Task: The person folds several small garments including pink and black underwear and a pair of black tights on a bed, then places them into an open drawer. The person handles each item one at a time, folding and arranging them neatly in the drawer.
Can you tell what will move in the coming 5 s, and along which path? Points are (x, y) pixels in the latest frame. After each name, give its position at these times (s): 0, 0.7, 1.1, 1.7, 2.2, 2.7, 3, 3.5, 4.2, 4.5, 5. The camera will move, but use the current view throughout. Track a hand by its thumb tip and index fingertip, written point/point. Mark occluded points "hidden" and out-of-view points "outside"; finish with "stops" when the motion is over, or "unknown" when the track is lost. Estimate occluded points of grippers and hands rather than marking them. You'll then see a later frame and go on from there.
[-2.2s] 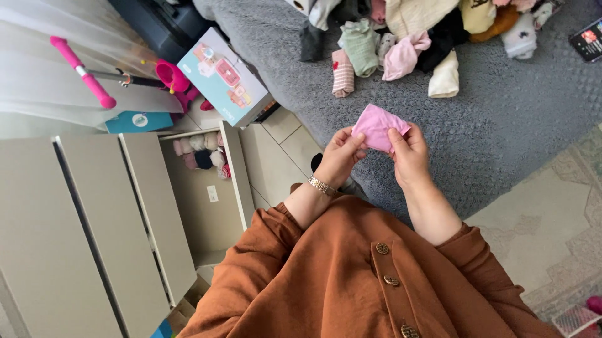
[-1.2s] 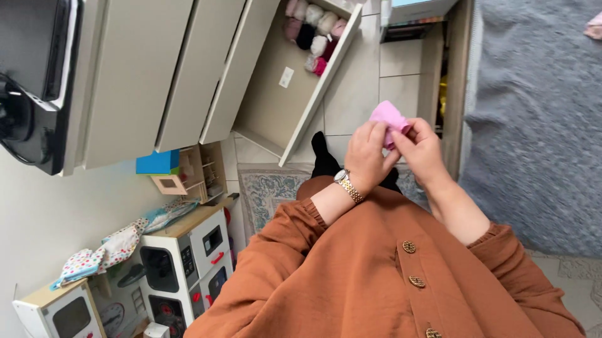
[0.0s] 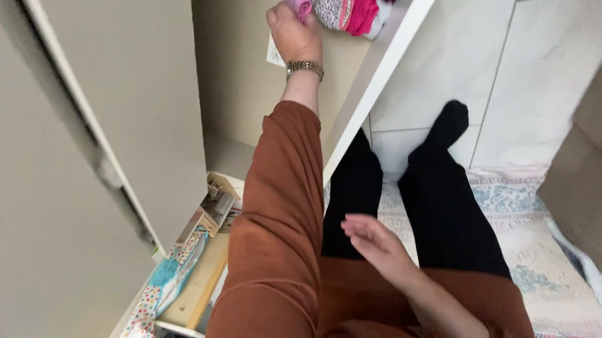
bright pink underwear: (300, 8) (311, 11) (310, 16) (310, 20) (466, 56) stops
left hand: (305, 15)/(295, 12) (317, 1)/(311, 23) (286, 0)/outside (290, 22)/(309, 25) (306, 85)/(318, 91) (321, 299)/(317, 305) (333, 323)/(325, 313) outside/(340, 323) outside unknown
right hand: (353, 239)/(346, 219) (346, 236)/(336, 216) (348, 235)/(339, 215) (352, 241)/(342, 221) (369, 234)/(364, 214) outside/(526, 333) outside outside outside outside outside

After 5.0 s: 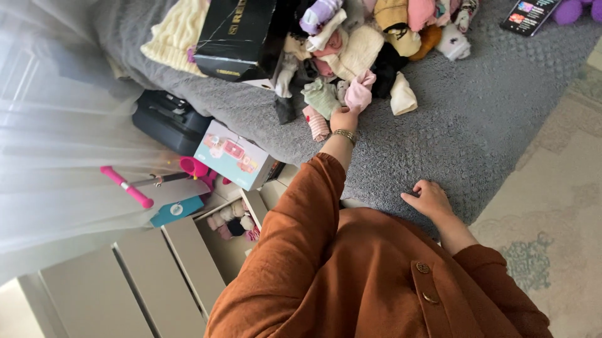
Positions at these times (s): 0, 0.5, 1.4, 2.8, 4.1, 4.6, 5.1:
pale pink underwear with cartoon print: (359, 92) (392, 159) (460, 170) (462, 161) (484, 164) (474, 181) (453, 185)
left hand: (363, 106)/(352, 110) (397, 161)/(396, 156) (415, 142)/(417, 132) (441, 166)/(441, 165) (432, 160)/(435, 150) (424, 151)/(414, 153) (405, 186)/(404, 181)
right hand: (401, 198)/(415, 193) (382, 173)/(398, 138) (511, 158)/(513, 149) (439, 187)/(438, 178) (514, 162)/(517, 159) (518, 173)/(529, 169) (488, 198)/(491, 193)

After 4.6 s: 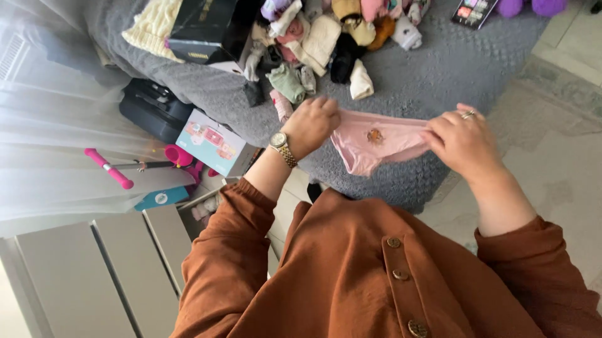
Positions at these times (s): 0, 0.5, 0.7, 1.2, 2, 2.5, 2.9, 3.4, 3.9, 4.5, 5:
pale pink underwear with cartoon print: (376, 140) (373, 152) (379, 152) (387, 138) (383, 139) (380, 135) (384, 134) (393, 136) (394, 139) (385, 130) (384, 129)
left hand: (339, 118)/(332, 120) (337, 155)/(336, 151) (350, 139)/(347, 137) (369, 127)/(359, 116) (364, 127)/(358, 122) (366, 125)/(358, 123) (361, 117)/(355, 122) (381, 134)/(377, 132) (384, 140)/(388, 135) (382, 144)/(385, 129) (385, 132)/(372, 133)
right hand: (420, 134)/(430, 131) (413, 166)/(417, 162) (405, 148)/(413, 146) (357, 167)/(368, 153) (373, 154)/(376, 152) (380, 124)/(382, 121) (371, 143)/(367, 131) (376, 151)/(374, 143) (403, 137)/(415, 135) (382, 134)/(388, 130) (367, 148)/(378, 127)

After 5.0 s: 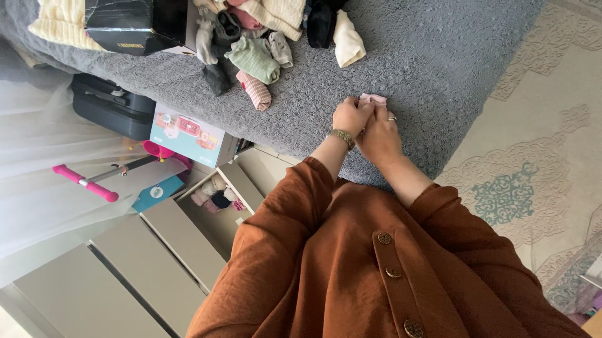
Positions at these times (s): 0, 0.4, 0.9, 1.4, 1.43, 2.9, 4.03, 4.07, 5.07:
pale pink underwear with cartoon print: (374, 102) (375, 108) (358, 103) (326, 121) (326, 123) (222, 328) hidden hidden (196, 252)
left hand: (376, 105)/(361, 104) (375, 114)/(369, 108) (348, 117)/(322, 100) (329, 116)/(321, 106) (327, 117)/(320, 107) (241, 331)/(222, 330) (208, 242)/(203, 245) stops
right hand: (356, 131)/(366, 104) (391, 93)/(377, 106) (371, 98)/(375, 89) (335, 113)/(340, 101) (336, 113)/(340, 103) (243, 299)/(239, 287) (267, 284)/(260, 282) (266, 284)/(259, 283) (260, 286)/(254, 285)

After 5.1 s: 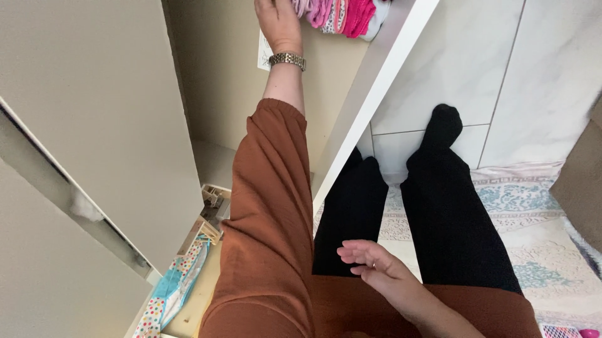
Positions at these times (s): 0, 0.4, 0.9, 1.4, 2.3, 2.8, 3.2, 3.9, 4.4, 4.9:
pale pink underwear with cartoon print: (300, 7) (306, 8) outside stops
left hand: outside (278, 6)/(315, 8) (267, 19)/(293, 23) (313, 206)/(292, 200) (432, 330)/(391, 281) outside unknown
right hand: (362, 271)/(342, 246) (362, 271)/(344, 246) (366, 276)/(350, 250) (414, 290)/(402, 256) outside unknown

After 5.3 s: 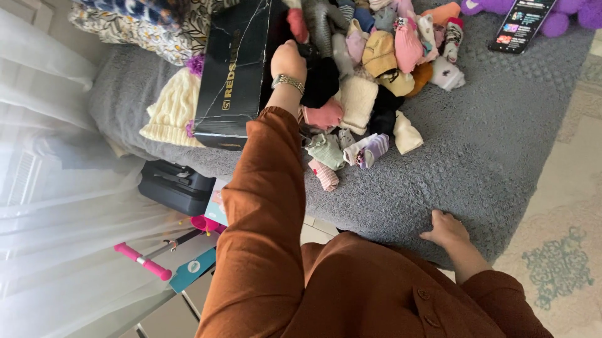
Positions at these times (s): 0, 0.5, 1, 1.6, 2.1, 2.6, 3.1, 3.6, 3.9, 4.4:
dark grey patterned tights: (307, 53) (322, 49) (458, 233) (450, 267) (425, 288) (397, 318) (377, 310) outside (413, 308) (416, 334)
left hand: (298, 59)/(294, 52) (290, 30)/(291, 29) (428, 246)/(418, 225) (437, 263)/(444, 237) (411, 279)/(409, 264) (397, 337)/(392, 313) (358, 268)/(346, 255) (357, 293)/(345, 292) (379, 335)/(370, 314) outside/(312, 329)
right hand: (419, 236)/(435, 226) (414, 229)/(429, 221) (442, 224)/(441, 208) (441, 247)/(439, 227) (430, 242)/(425, 225) (388, 236)/(380, 230) (390, 311)/(374, 286) (408, 337)/(374, 303) (441, 250)/(443, 227) (506, 271)/(494, 252)

